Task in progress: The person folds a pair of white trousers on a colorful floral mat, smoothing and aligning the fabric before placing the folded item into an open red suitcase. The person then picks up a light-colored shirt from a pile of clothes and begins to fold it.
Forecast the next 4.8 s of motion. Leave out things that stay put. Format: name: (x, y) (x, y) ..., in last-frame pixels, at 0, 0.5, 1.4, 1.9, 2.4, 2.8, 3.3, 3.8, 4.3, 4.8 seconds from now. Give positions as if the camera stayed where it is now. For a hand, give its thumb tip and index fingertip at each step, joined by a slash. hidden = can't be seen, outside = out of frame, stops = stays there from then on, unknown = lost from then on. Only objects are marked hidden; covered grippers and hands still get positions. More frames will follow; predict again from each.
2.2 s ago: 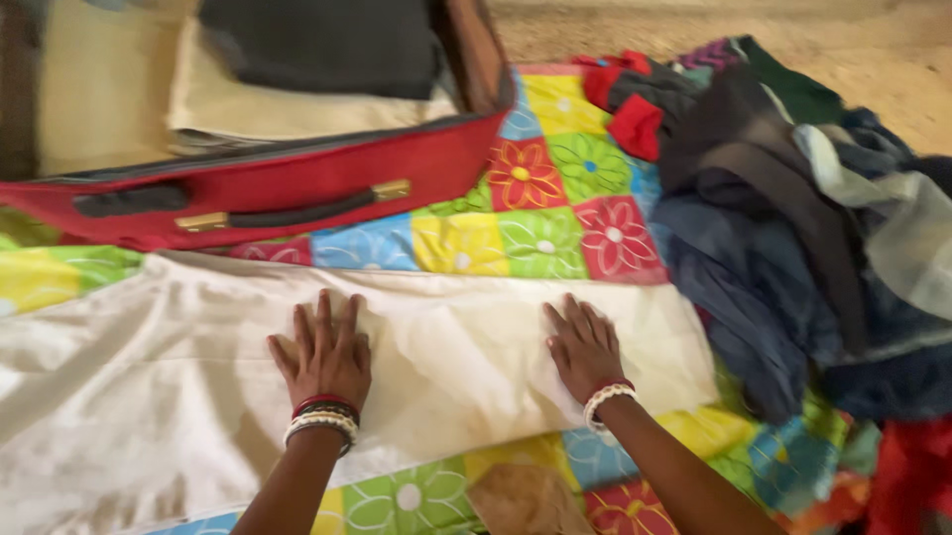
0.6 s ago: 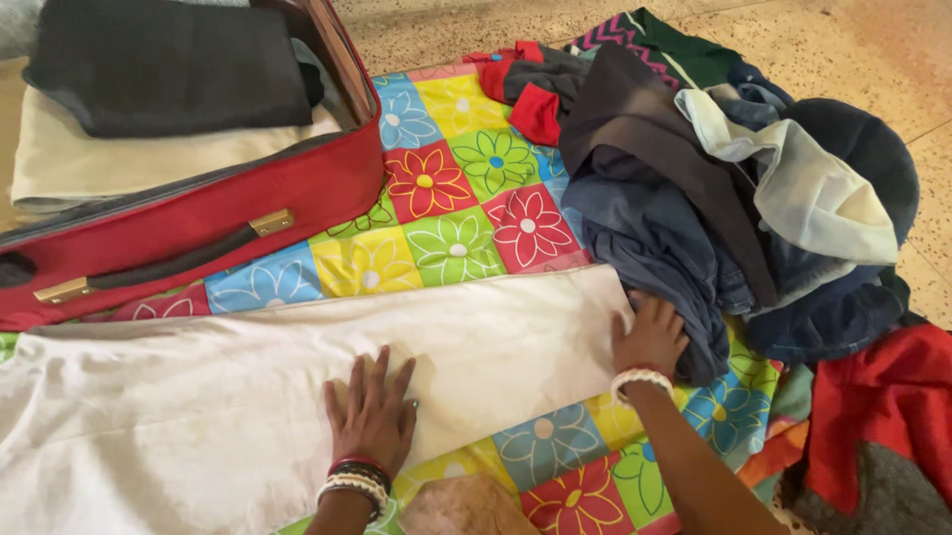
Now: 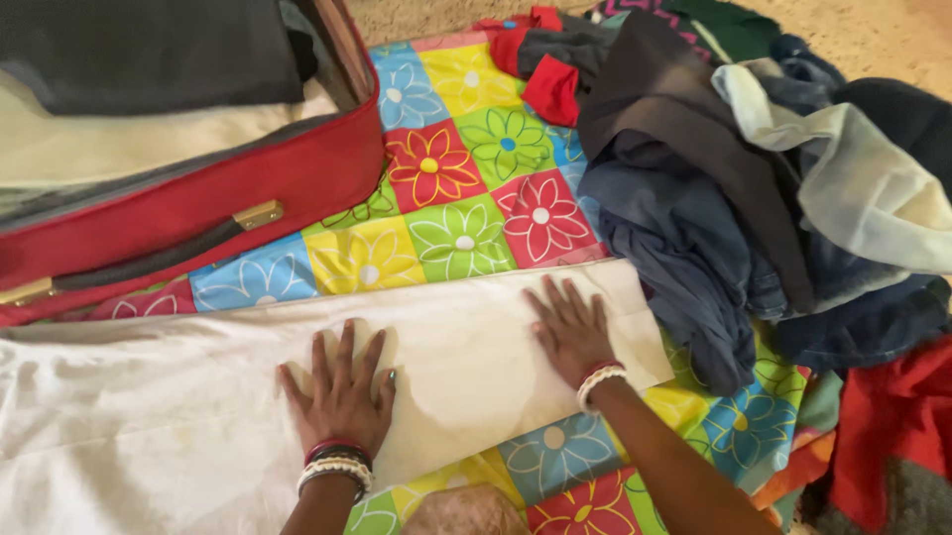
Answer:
left hand: (389, 376)/(378, 330) (392, 375)/(381, 331) (302, 438)/(289, 388) (234, 478)/(208, 435) (78, 526)/(27, 488) (185, 496)/(152, 451) outside outside outside outside
right hand: (535, 326)/(530, 288) (511, 325)/(516, 278) (387, 439)/(368, 387) (334, 472)/(302, 420) (262, 468)/(240, 416) (194, 496)/(158, 446) (97, 490)/(45, 441) (74, 404)/(34, 359) (68, 420)/(36, 370) (44, 416)/(14, 365)

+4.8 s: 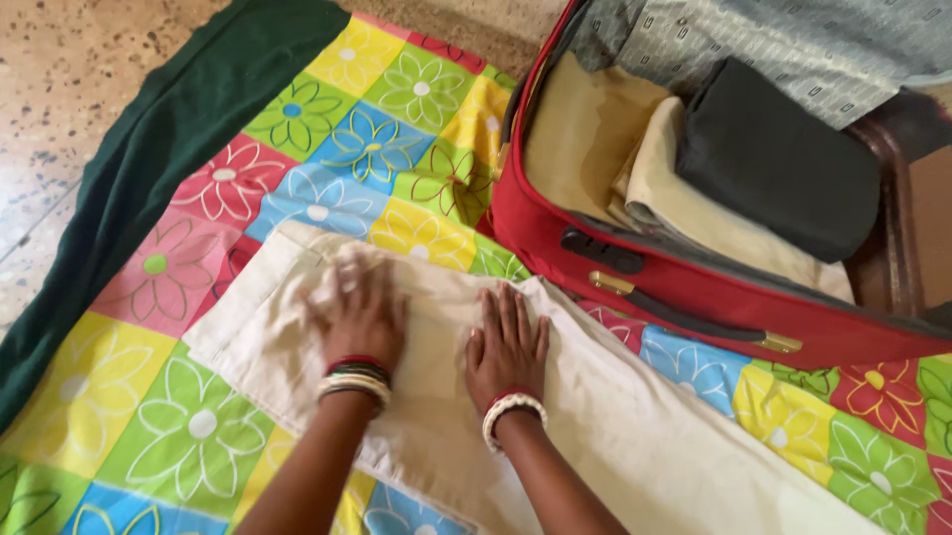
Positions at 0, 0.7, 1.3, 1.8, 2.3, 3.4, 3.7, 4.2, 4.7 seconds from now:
left hand: (406, 298)/(388, 259) (374, 283)/(353, 246) (381, 311)/(363, 264) (385, 321)/(383, 276) (387, 315)/(383, 275) (299, 343)/(275, 298) (411, 391)/(416, 341) (390, 390)/(388, 339) (475, 416)/(484, 366)
right hand: (479, 332)/(490, 289) (483, 330)/(492, 287) (482, 335)/(490, 289) (391, 344)/(398, 298) (454, 369)/(468, 318) (516, 411)/(543, 367) (406, 438)/(418, 383) (547, 437)/(562, 389) (491, 446)/(496, 397)

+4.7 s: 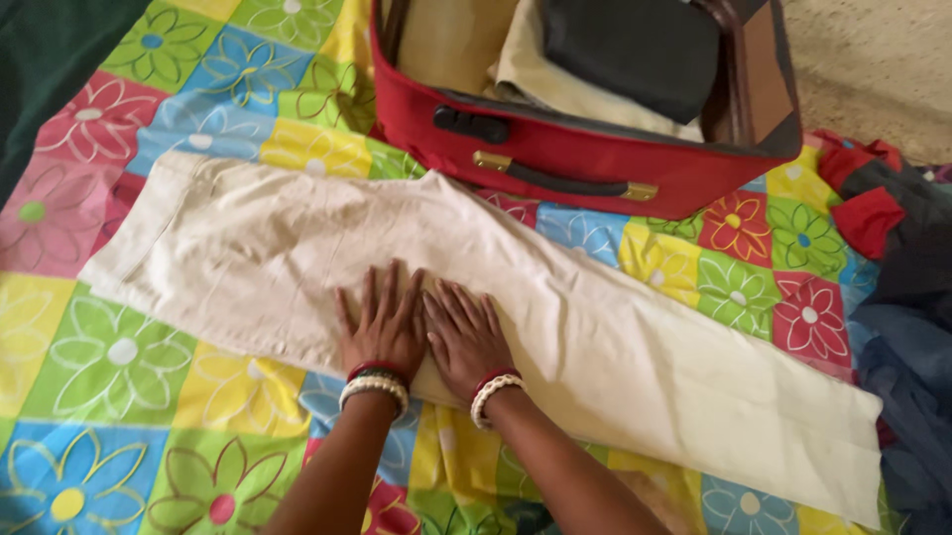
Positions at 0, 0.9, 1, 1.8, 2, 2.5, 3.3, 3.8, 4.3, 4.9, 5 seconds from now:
left hand: (416, 314)/(417, 268) (417, 310)/(418, 265) (416, 306)/(417, 264) (406, 317)/(409, 270) (402, 317)/(408, 269) (490, 356)/(496, 302) (510, 354)/(521, 310) (508, 352)/(518, 308) (509, 345)/(518, 304) (544, 355)/(541, 313) (560, 361)/(566, 320)
right hand: (435, 336)/(433, 294) (454, 276)/(456, 236) (487, 268)/(489, 230) (539, 332)/(540, 291) (545, 351)/(539, 308) (508, 386)/(501, 336) (574, 338)/(581, 299) (589, 376)/(594, 333) (575, 413)/(582, 364) (640, 380)/(653, 340) (602, 377)/(609, 334)

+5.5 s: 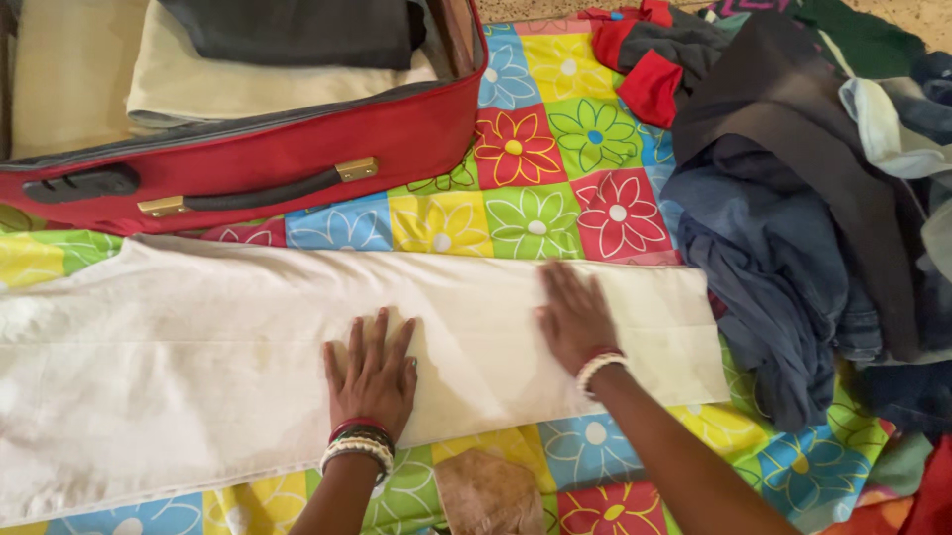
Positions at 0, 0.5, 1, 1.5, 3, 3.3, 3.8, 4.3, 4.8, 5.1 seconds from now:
white trousers: (268, 364) (268, 364) (268, 364) (268, 364) (268, 364) (268, 364) (268, 364) (268, 364) (263, 367) (258, 345)
left hand: (410, 364)/(408, 318) (475, 333)/(465, 287) (485, 333)/(475, 287) (483, 338)/(475, 292) (485, 340)/(479, 295) (482, 347)/(482, 304) (474, 364)/(475, 319) (474, 370)/(476, 324) (453, 329)/(460, 313) (418, 322)/(451, 319)
right hand: (540, 310)/(546, 267) (473, 368)/(471, 323) (609, 298)/(622, 258) (579, 310)/(580, 272) (583, 345)/(586, 301) (618, 331)/(631, 290) (633, 322)/(645, 287) (694, 329)/(720, 311) (556, 315)/(560, 286) (487, 356)/(482, 315)

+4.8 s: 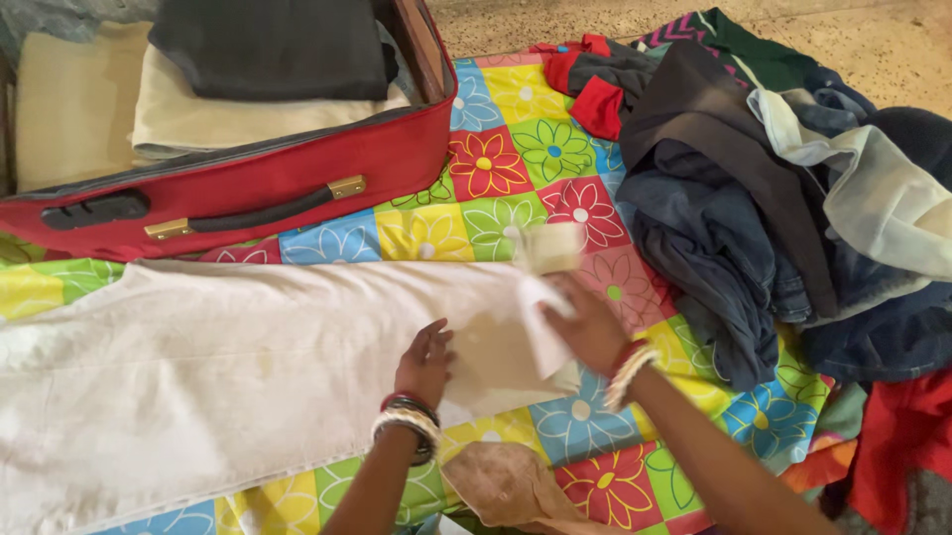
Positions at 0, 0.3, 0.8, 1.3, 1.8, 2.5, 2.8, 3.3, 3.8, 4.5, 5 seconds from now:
white trousers: (260, 379) (248, 365) (243, 364) (260, 366) (279, 352) (243, 379) (245, 358) (251, 367) (272, 360) stops
left hand: (442, 333)/(446, 319) (407, 330)/(437, 327) (408, 349)/(397, 324) (442, 354)/(418, 322) (439, 326)/(443, 313) (389, 320)/(388, 302) (364, 327)/(352, 308) (435, 324)/(425, 278) stops
right hand: (538, 309)/(538, 284) (478, 352)/(470, 316) (533, 328)/(546, 291) (553, 304)/(557, 301) (560, 262)/(553, 242) (476, 331)/(461, 309) (468, 333)/(452, 312) (450, 350)/(446, 303) (434, 278)/(440, 234) (466, 349)/(459, 302) (448, 283)/(448, 239)

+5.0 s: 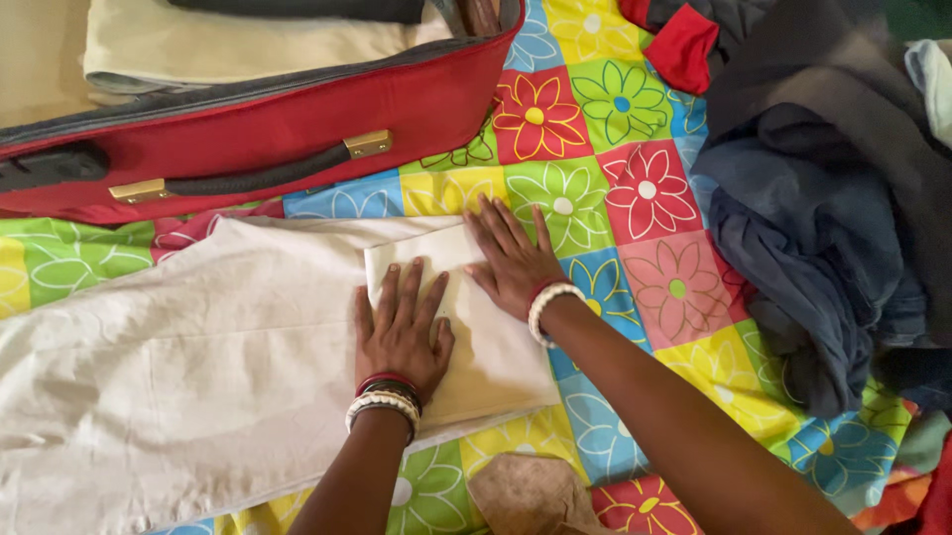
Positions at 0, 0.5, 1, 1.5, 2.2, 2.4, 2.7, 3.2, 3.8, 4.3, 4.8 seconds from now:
left hand: (443, 325)/(442, 272) (441, 323)/(442, 269) (434, 324)/(428, 267) (434, 323)/(431, 267) (434, 329)/(427, 271) (435, 326)/(427, 269) (439, 327)/(428, 270) (439, 326)/(430, 270) (443, 328)/(434, 273) (472, 365)/(461, 308) (392, 346)/(366, 297)
right hand: (469, 271)/(471, 215) (496, 358)/(487, 304) (475, 316)/(455, 298) (455, 301)/(457, 296) (565, 218)/(563, 209) (481, 300)/(473, 256) (478, 284)/(484, 227) (463, 337)/(457, 279) (472, 331)/(471, 275) (488, 351)/(489, 292) (500, 353)/(504, 296)

